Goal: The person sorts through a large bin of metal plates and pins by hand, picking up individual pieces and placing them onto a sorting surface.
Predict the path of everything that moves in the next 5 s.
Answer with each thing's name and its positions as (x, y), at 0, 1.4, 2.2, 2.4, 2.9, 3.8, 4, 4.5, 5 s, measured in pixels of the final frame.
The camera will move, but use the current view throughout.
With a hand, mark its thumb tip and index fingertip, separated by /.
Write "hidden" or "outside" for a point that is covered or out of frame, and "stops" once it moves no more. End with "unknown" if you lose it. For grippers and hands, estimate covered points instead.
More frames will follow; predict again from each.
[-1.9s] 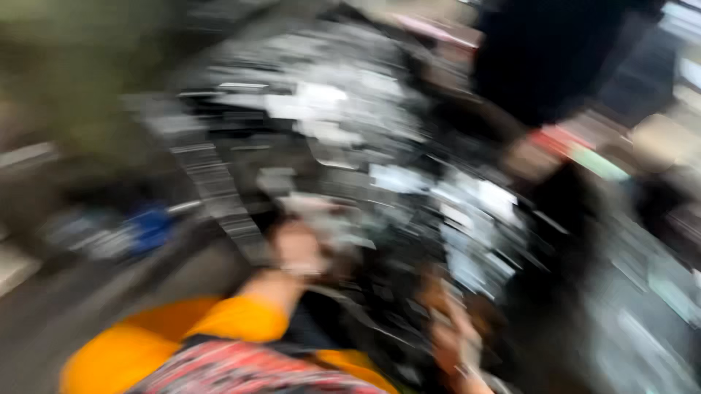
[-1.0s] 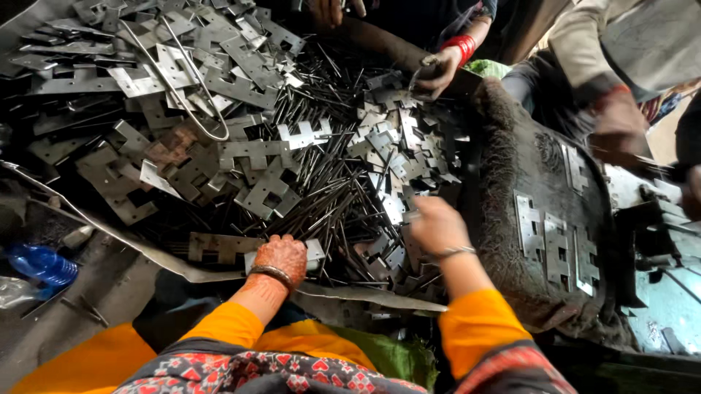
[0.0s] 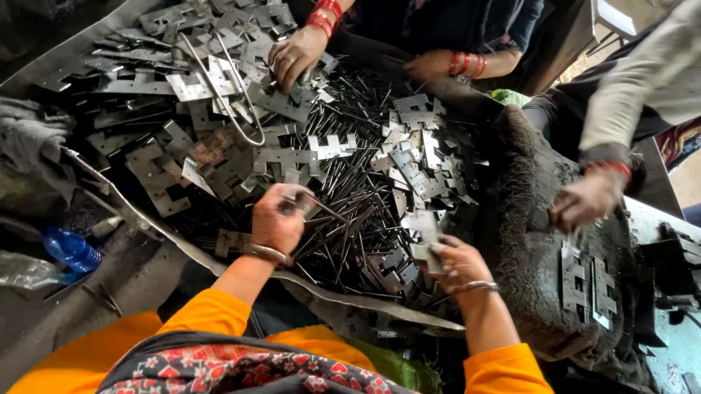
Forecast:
notched steel hinge plate: (301, 205) (562, 249) (540, 256) (540, 256) (540, 256) hidden hidden hidden hidden
small notched hinge leaf: (424, 238) (562, 249) (542, 258) (542, 258) (542, 258) hidden hidden hidden hidden
notched steel hinge plate: (234, 244) (292, 243) (298, 218) (318, 246) (330, 225) (417, 267) (470, 243) (554, 272) (554, 272)
small notched hinge leaf: hidden hidden (387, 255) (397, 256) (447, 234) (418, 268) (473, 243) (556, 274) (556, 274)
notched steel hinge plate: (292, 195) (292, 195) (292, 195) (292, 195) (292, 195) (291, 190) (291, 189) (288, 191) (277, 195)
left hand: (306, 202)/(303, 195) (280, 244)/(283, 226) (298, 230)/(300, 203) (321, 246)/(329, 232) (322, 240)/(337, 226) (301, 229)/(308, 213) (275, 220)/(288, 209) (318, 226)/(323, 225) (285, 219)/(280, 208)
right hand: (434, 246)/(429, 235) (542, 263)/(551, 242) (389, 277)/(400, 259) (401, 273)/(405, 261) (454, 253)/(453, 220) (431, 268)/(420, 245) (481, 255)/(491, 238) (489, 245)/(495, 231) (428, 231)/(443, 221)

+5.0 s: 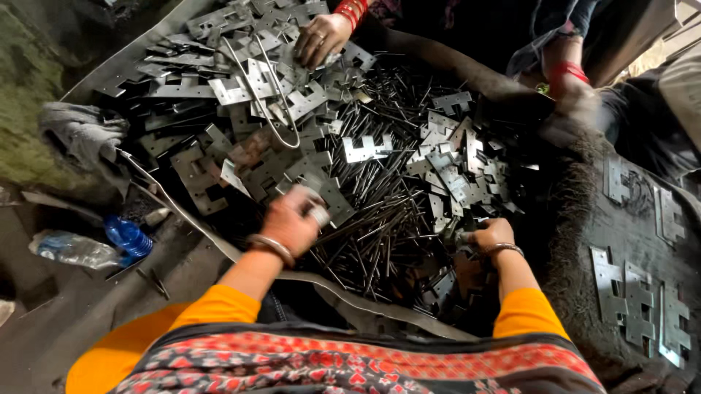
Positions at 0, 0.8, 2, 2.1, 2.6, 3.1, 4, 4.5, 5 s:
notched steel hinge plate: (315, 192) (327, 227) (651, 282) (641, 285) (624, 265) (624, 265) hidden hidden hidden
small notched hinge leaf: (469, 235) (423, 258) (652, 281) (642, 285) (626, 268) (626, 268) hidden hidden hidden
notched steel hinge plate: hidden (319, 179) (318, 196) (327, 187) (358, 181) (353, 214) (388, 247) (673, 287) (646, 275)
small notched hinge leaf: hidden hidden hidden hidden (472, 257) (472, 253) (398, 247) (676, 287) (649, 278)
notched steel hinge plate: hidden hidden hidden hidden hidden hidden hidden (334, 200) (350, 196)
left hand: (322, 215)/(317, 205) (341, 217)/(343, 214) (303, 177)/(291, 161) (307, 174)/(296, 160) (324, 169)/(332, 167) (343, 224)/(338, 214) (364, 224)/(390, 239) (347, 202)/(342, 180) (371, 215)/(361, 200)
right hand: (464, 237)/(481, 227) (430, 250)/(424, 241) (640, 287)/(661, 258) (632, 289)/(651, 262) (468, 280)/(466, 273) (482, 260)/(479, 246) (383, 275)/(378, 239) (641, 288)/(657, 269) (462, 288)/(474, 267)

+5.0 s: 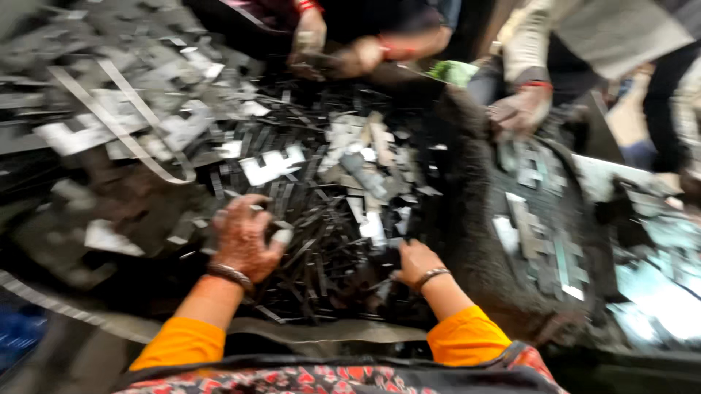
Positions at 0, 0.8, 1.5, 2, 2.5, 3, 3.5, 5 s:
notched steel hinge plate: (252, 224) (274, 251) (311, 283) (378, 242) (589, 249) (562, 239) stops
small notched hinge leaf: (396, 252) (409, 239) (316, 275) (378, 242) (590, 249) (564, 242) stops
notched steel hinge plate: hidden (234, 224) (234, 224) (236, 222) (237, 220) (168, 212) (257, 287) (270, 277)
small notched hinge leaf: hidden hidden hidden hidden hidden hidden (397, 226) (271, 279)
left hand: (284, 234)/(271, 222) (282, 250)/(281, 245) (291, 252)/(319, 249) (269, 236)/(284, 215) (255, 226)/(256, 216) (150, 189)/(160, 185) (272, 282)/(272, 274) (291, 254)/(303, 249)
right hand: (399, 272)/(405, 249) (438, 231)/(424, 216) (328, 265)/(325, 211) (400, 252)/(394, 222) (581, 247)/(610, 225) (470, 229)/(464, 215) (399, 258)/(393, 228) (316, 284)/(294, 252)

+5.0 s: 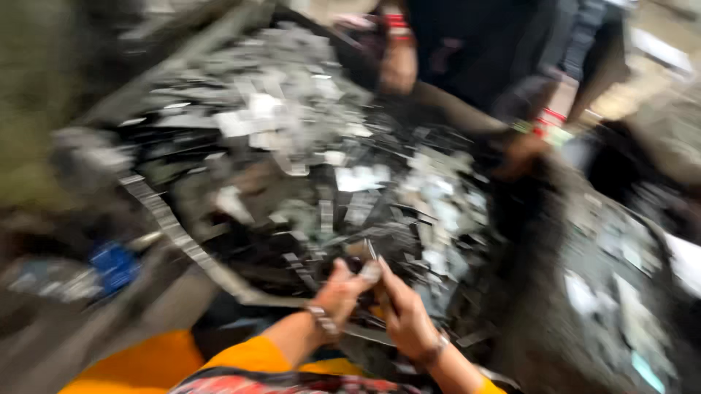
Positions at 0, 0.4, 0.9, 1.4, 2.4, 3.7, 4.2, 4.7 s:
notched steel hinge plate: (367, 268) (597, 283) (623, 321) (623, 321) (623, 321) hidden hidden hidden
small notched hinge leaf: (372, 268) (601, 283) (626, 324) (626, 324) (626, 324) hidden hidden hidden
notched steel hinge plate: hidden (315, 227) (321, 230) (267, 216) (341, 261) (612, 309) stops
small notched hinge leaf: hidden hidden hidden (445, 287) (446, 290) (612, 309) stops
notched steel hinge plate: hidden hidden hidden hidden hidden (282, 196) (326, 210) (278, 223)
small notched hinge leaf: hidden hidden hidden hidden hidden hidden (457, 316) (434, 317)
left hand: (367, 263)/(375, 264) (303, 218)/(286, 200) (318, 227)/(309, 208) (284, 215)/(278, 200) (328, 274)/(335, 262) (282, 224)/(274, 190) (314, 216)/(319, 206) (293, 242)/(295, 182)
right hand: (384, 296)/(373, 260) (578, 305)/(588, 282) (537, 304)/(534, 286) (459, 327)/(443, 294) (447, 300)/(444, 285) (588, 321)/(606, 293) (478, 329)/(466, 312) (437, 340)/(446, 316)

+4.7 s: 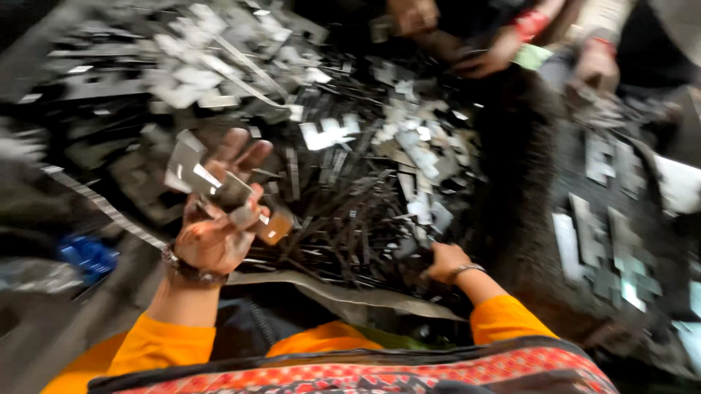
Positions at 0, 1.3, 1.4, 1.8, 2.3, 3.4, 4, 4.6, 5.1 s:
notched steel hinge plate: (225, 192) (243, 249) (219, 260) (189, 291) (262, 309) (305, 270) (336, 276) outside (251, 362)
small notched hinge leaf: (422, 257) (401, 227) (393, 207) (433, 187) (277, 287) (306, 269) (338, 275) outside (253, 365)
left hand: (246, 211)/(237, 141) (267, 226)/(271, 226) (246, 224)/(258, 226) (237, 241)/(234, 216) (295, 240)/(299, 224) (309, 233)/(323, 231) (342, 242)/(356, 249) (268, 311)/(290, 271) (266, 304)/(289, 263)
right hand: (426, 278)/(433, 255) (410, 212)/(409, 200) (409, 201)/(407, 187) (454, 173)/(449, 168) (339, 252)/(326, 221) (346, 242)/(332, 215) (368, 242)/(359, 227) (347, 327)/(303, 296) (342, 314)/(311, 276)

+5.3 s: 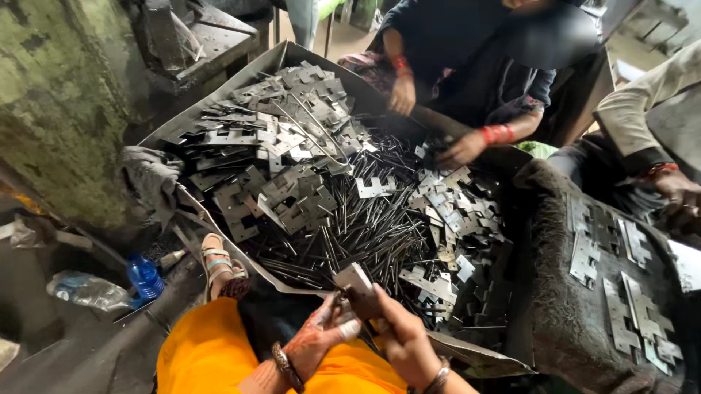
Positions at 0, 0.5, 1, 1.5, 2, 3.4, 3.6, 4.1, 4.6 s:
notched steel hinge plate: (360, 295) (585, 266) (588, 284) (591, 306) (591, 306) (591, 306) (591, 306) hidden hidden
small notched hinge leaf: (360, 295) (586, 265) (589, 284) (593, 307) (593, 307) (593, 307) (593, 307) hidden hidden
notched steel hinge plate: hidden hidden hidden (287, 196) (297, 217) (285, 254) (337, 275) (413, 270) (632, 319)
small notched hinge leaf: (428, 285) (428, 285) (428, 285) (421, 289) (439, 294) (435, 263) (411, 260) (413, 267) (633, 317)
shiny steel hinge plate: hidden (263, 214) (263, 214) (263, 214) (263, 214) (263, 214) (263, 214) (263, 214) (263, 228)
left hand: (356, 324)/(356, 291) (258, 267)/(247, 232) (272, 257)/(263, 230) (305, 228)/(323, 193) (301, 232)/(306, 213) (286, 239)/(302, 226) (336, 257)/(349, 248) (389, 274)/(376, 235) (253, 234)/(241, 231)
right hand: (383, 325)/(375, 282) (571, 301)/(580, 276) (543, 294)/(546, 292) (425, 320)/(421, 286) (451, 304)/(449, 299) (453, 287)/(446, 277) (420, 290)/(412, 273) (427, 282)/(420, 266) (610, 319)/(621, 299)

